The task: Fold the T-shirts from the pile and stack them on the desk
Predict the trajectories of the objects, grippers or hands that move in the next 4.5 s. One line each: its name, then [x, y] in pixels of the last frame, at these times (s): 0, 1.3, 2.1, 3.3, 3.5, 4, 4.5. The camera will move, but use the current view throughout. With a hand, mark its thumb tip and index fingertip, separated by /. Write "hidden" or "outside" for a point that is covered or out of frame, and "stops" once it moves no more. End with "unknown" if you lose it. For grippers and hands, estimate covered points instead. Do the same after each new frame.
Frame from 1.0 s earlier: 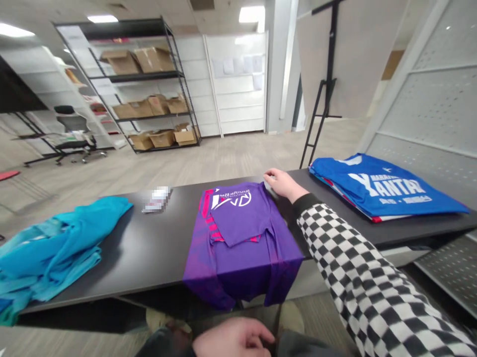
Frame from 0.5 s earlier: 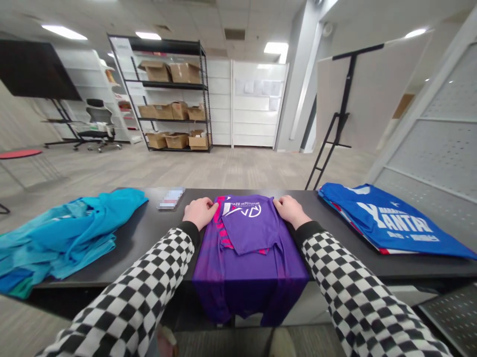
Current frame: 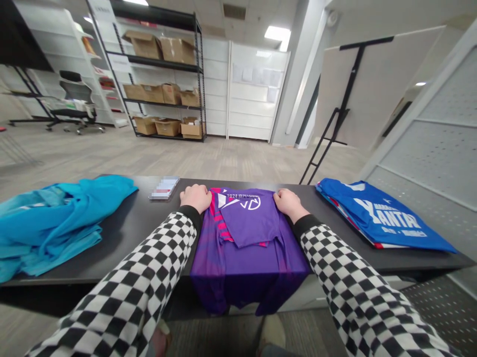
purple T-shirt: [249, 244] [248, 245] [249, 257] [242, 245] [242, 245] [245, 244] [246, 246]
left hand: [209, 192]/[207, 196] [214, 199]/[211, 191] [171, 284]/[188, 270] [283, 270]/[285, 271] [282, 270]/[283, 273] [273, 287]/[268, 283] [264, 284]/[263, 285]
right hand: [275, 194]/[277, 202] [277, 192]/[278, 195] [336, 255]/[330, 259] [301, 272]/[294, 267] stops

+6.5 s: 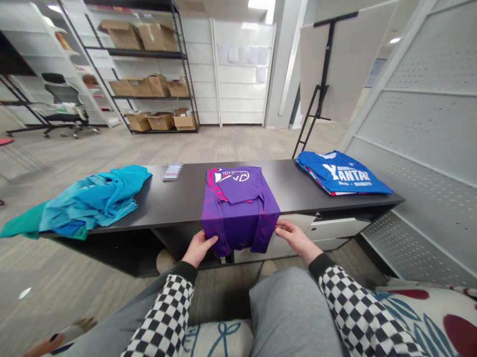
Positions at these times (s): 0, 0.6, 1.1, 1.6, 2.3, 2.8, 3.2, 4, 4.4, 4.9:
purple T-shirt: [240, 207] [240, 205] [240, 210] [242, 216] [239, 211] [240, 193] [241, 199] [239, 196] [239, 195] [235, 189]
left hand: [221, 235]/[218, 231] [219, 231]/[218, 227] [229, 269]/[226, 270] [225, 268]/[222, 277] [206, 246]/[208, 237] [209, 168]/[206, 161] [214, 170]/[212, 166] [210, 167]/[210, 166] [210, 168]/[209, 165] [209, 206]/[219, 200]
right hand: [276, 229]/[274, 225] [269, 232]/[266, 230] [264, 258]/[264, 259] [280, 252]/[281, 253] [292, 226]/[286, 214] [260, 162]/[257, 164] [253, 169]/[255, 168] [257, 165]/[258, 169] [258, 166]/[259, 168] [264, 193]/[258, 189]

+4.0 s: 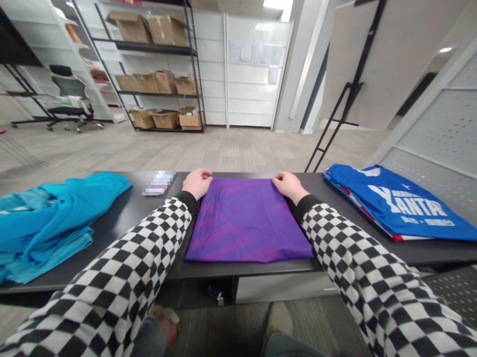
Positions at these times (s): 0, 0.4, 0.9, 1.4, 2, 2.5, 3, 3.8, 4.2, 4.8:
purple T-shirt: [247, 217] [247, 217] [245, 218] [245, 225] outside [247, 240] [248, 218] [229, 208] [234, 238] [248, 214]
left hand: [211, 179]/[211, 177] [212, 180]/[211, 175] [205, 248]/[220, 236] [193, 275]/[205, 259] [20, 350]/[76, 347] [207, 201]/[198, 214] unknown
right hand: [273, 179]/[275, 184] [274, 180]/[275, 183] [291, 230]/[281, 223] [304, 267]/[296, 258] outside/[439, 320] [288, 202]/[291, 213] [274, 183]/[280, 186] [298, 187]/[294, 187] [303, 191]/[298, 190] [309, 192]/[302, 191]

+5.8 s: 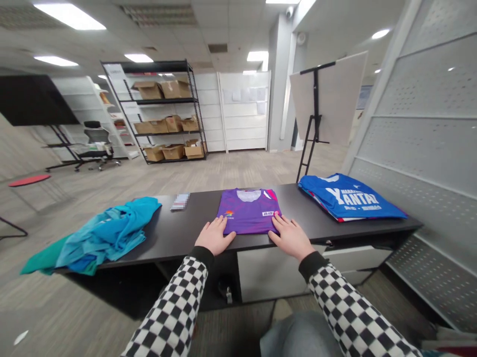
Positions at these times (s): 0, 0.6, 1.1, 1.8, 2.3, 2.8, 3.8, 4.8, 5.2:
purple T-shirt: [248, 211] [244, 217] [244, 217] [244, 217] [244, 217] [254, 220] [248, 223] [246, 225] [244, 223]
left hand: [234, 234]/[227, 219] [234, 219]/[233, 215] [241, 222]/[235, 211] [228, 223]/[229, 215] [222, 222]/[222, 214] [219, 226]/[223, 223] [220, 221]/[224, 214] [212, 208]/[214, 205] [212, 227]/[215, 221]
right hand: [270, 233]/[270, 219] [258, 213]/[258, 208] [245, 221]/[251, 209] [248, 220]/[249, 214] [251, 226]/[244, 223] [223, 269]/[220, 248] [225, 257]/[220, 247] [222, 267]/[219, 244] [219, 295]/[211, 297]

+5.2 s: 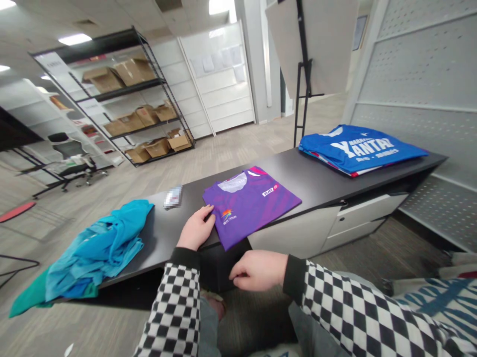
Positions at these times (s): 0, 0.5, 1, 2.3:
purple T-shirt: [247, 202] [248, 203] [248, 203] [325, 276]
left hand: [213, 215]/[215, 207] [215, 246]/[221, 241] [228, 239]/[234, 248] [240, 303]/[255, 322]
right hand: [236, 282]/[229, 286] [249, 276]/[252, 277] [259, 247]/[265, 253] [446, 216]/[415, 225]

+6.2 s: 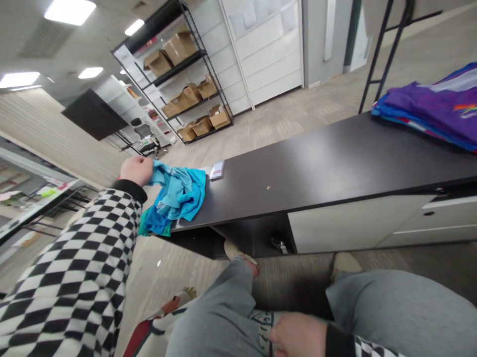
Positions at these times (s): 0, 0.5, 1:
light blue T-shirt: [173, 190] [214, 169] [232, 187]
left hand: [151, 161]/[153, 170] [219, 113]/[224, 108] [257, 196]/[250, 186]
right hand: outside outside/[289, 351] unknown

